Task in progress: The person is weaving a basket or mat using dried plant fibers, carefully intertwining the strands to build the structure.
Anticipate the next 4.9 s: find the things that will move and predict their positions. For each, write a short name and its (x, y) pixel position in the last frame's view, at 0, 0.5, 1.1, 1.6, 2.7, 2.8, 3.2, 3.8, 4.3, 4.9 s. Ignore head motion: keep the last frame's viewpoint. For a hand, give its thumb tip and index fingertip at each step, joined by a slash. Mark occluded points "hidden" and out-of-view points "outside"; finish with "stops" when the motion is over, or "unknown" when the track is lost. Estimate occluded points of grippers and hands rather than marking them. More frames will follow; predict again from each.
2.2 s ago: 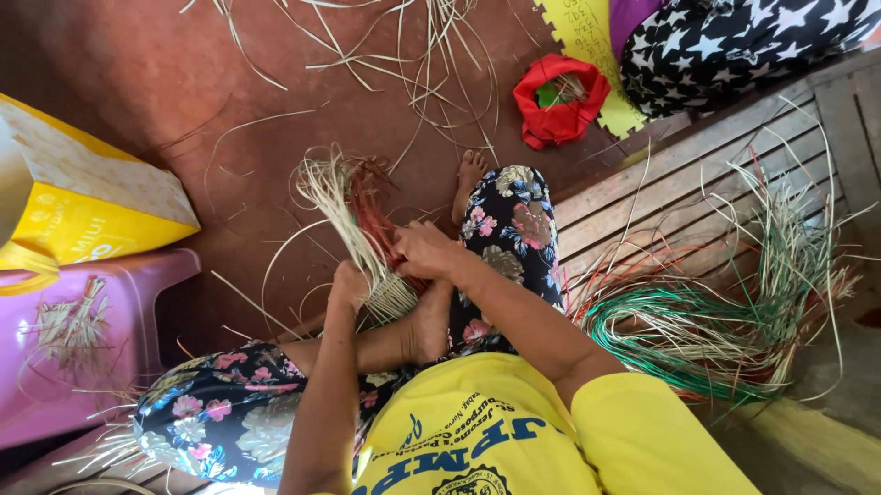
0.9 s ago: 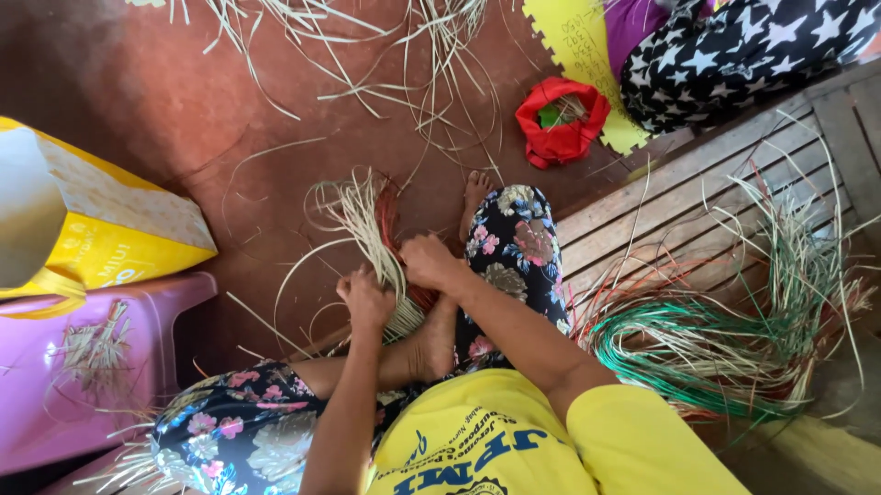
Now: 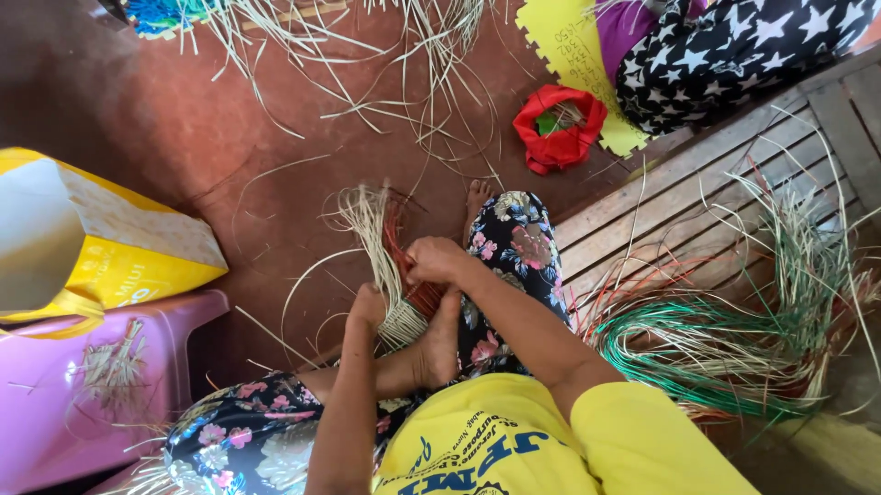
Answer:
right hand: (408, 286)/(417, 276) (404, 301)/(408, 284) (406, 271)/(413, 272) (402, 278)/(408, 268) (401, 279)/(410, 273) (403, 282)/(410, 274) (398, 277)/(405, 272) (404, 273)/(411, 271) (400, 267)/(410, 264) (410, 290)/(421, 281)

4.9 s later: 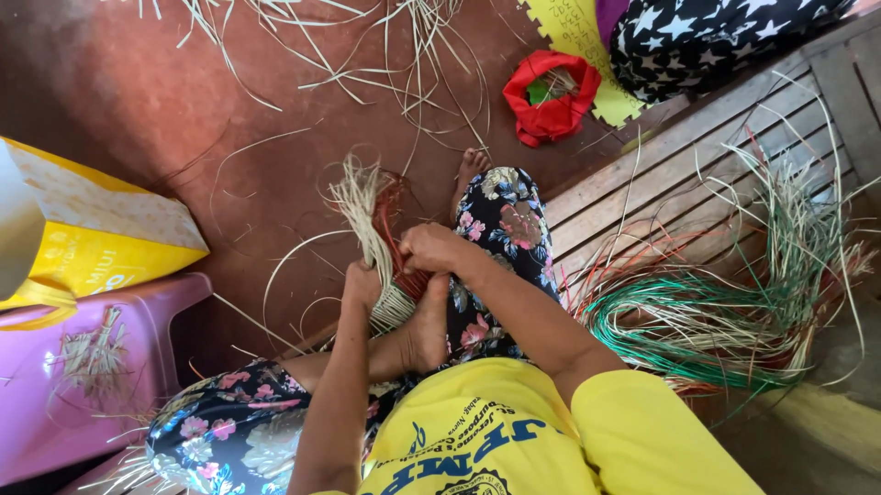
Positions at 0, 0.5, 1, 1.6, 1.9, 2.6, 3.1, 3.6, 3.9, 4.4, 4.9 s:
right hand: (404, 271)/(416, 262) (406, 247)/(416, 246) (407, 257)/(414, 251) (409, 255)/(416, 251) (414, 255)/(419, 250) (408, 248)/(417, 247) (413, 255)/(410, 249) (403, 253)/(412, 248) (408, 245)/(416, 245) (413, 262)/(415, 250) (406, 247)/(411, 245)

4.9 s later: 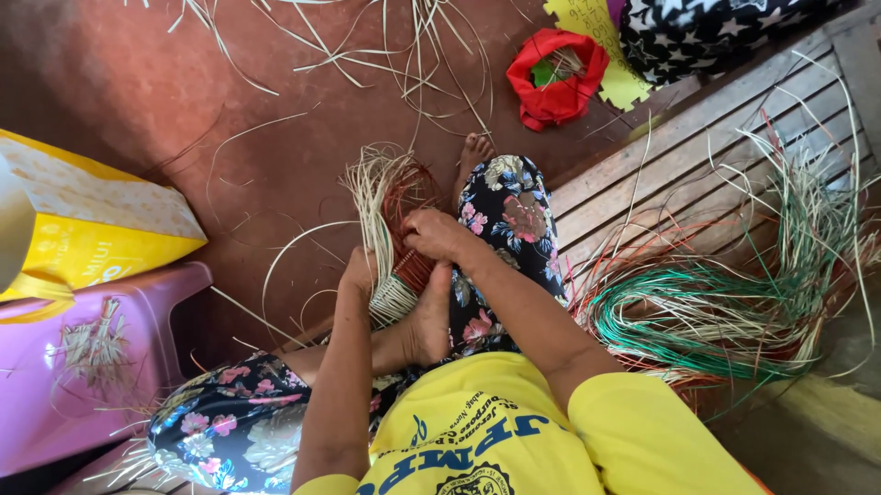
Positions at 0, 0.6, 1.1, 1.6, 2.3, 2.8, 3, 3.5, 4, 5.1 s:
cream and red fiber weaving: (398, 281) (400, 280) (403, 283) (402, 282) (398, 284) (398, 281) (401, 284) (404, 282) (399, 282) (376, 266)
left hand: (391, 257)/(390, 259) (377, 251)/(391, 254) (384, 256)/(395, 258) (393, 252)/(396, 255) (378, 252)/(390, 249) (385, 250)/(390, 252) (387, 249)/(388, 250) (395, 261)/(382, 238) (392, 246)/(388, 231) (352, 218)/(344, 212)
right hand: (404, 241)/(409, 238) (403, 244)/(402, 238) (410, 254)/(408, 247) (399, 235)/(407, 234) (405, 250)/(404, 248) (389, 227)/(386, 224) (414, 233)/(411, 233) (416, 241)/(412, 238) (407, 258)/(405, 255) (375, 279)/(380, 271)

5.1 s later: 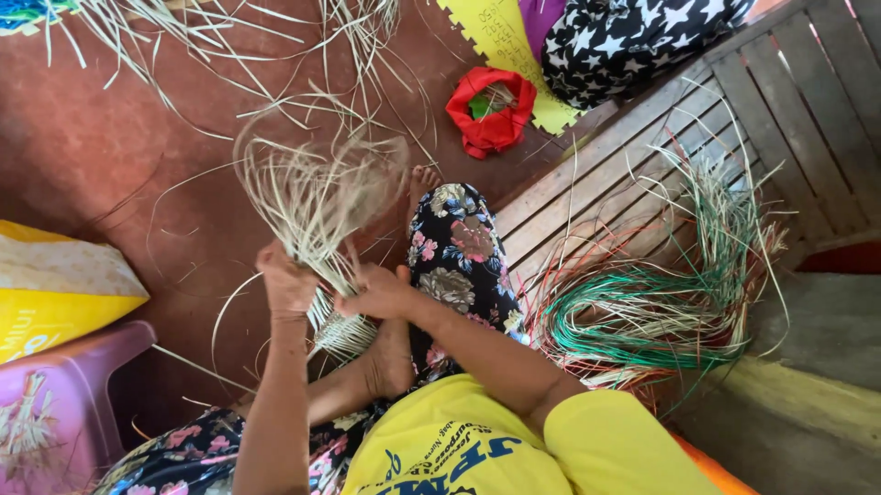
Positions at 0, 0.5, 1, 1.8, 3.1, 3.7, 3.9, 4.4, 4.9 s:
cream and red fiber weaving: (340, 300) (338, 290) (360, 293) (381, 332) (341, 344) (347, 331) (342, 333) (360, 322) (349, 328)
left hand: (312, 253)/(304, 247) (326, 246)/(301, 213) (322, 197)/(282, 156) (398, 209)/(412, 197) (394, 323)/(381, 300) (415, 360)/(386, 313) (408, 361)/(381, 313) (324, 337)/(315, 334) (268, 312)/(250, 306)
right hand: (339, 314)/(344, 306) (332, 277)/(335, 262) (395, 331)/(380, 304) (513, 361)/(506, 355) (539, 276)/(532, 258) (361, 295)/(363, 291) (356, 293)/(360, 289) (356, 291)/(363, 282) (365, 291)/(357, 287)

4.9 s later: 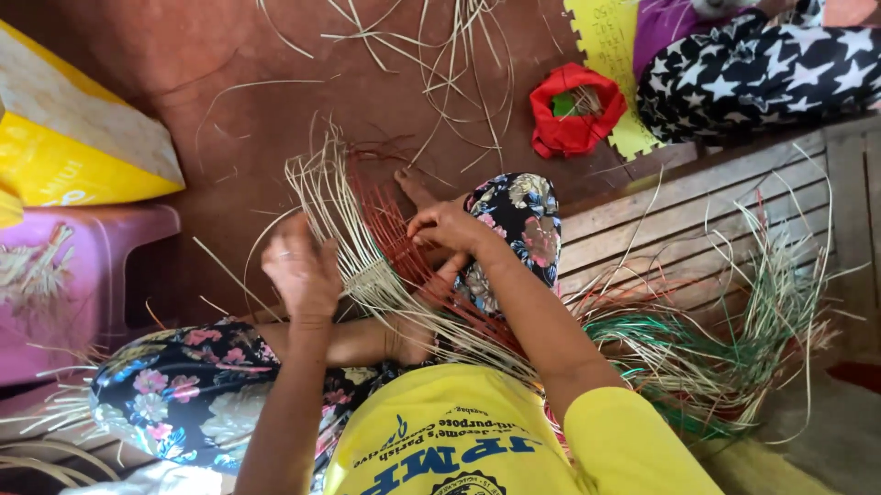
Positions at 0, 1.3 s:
left hand: (328, 234)/(312, 222) (451, 288)/(448, 254)
right hand: (415, 244)/(409, 238) outside

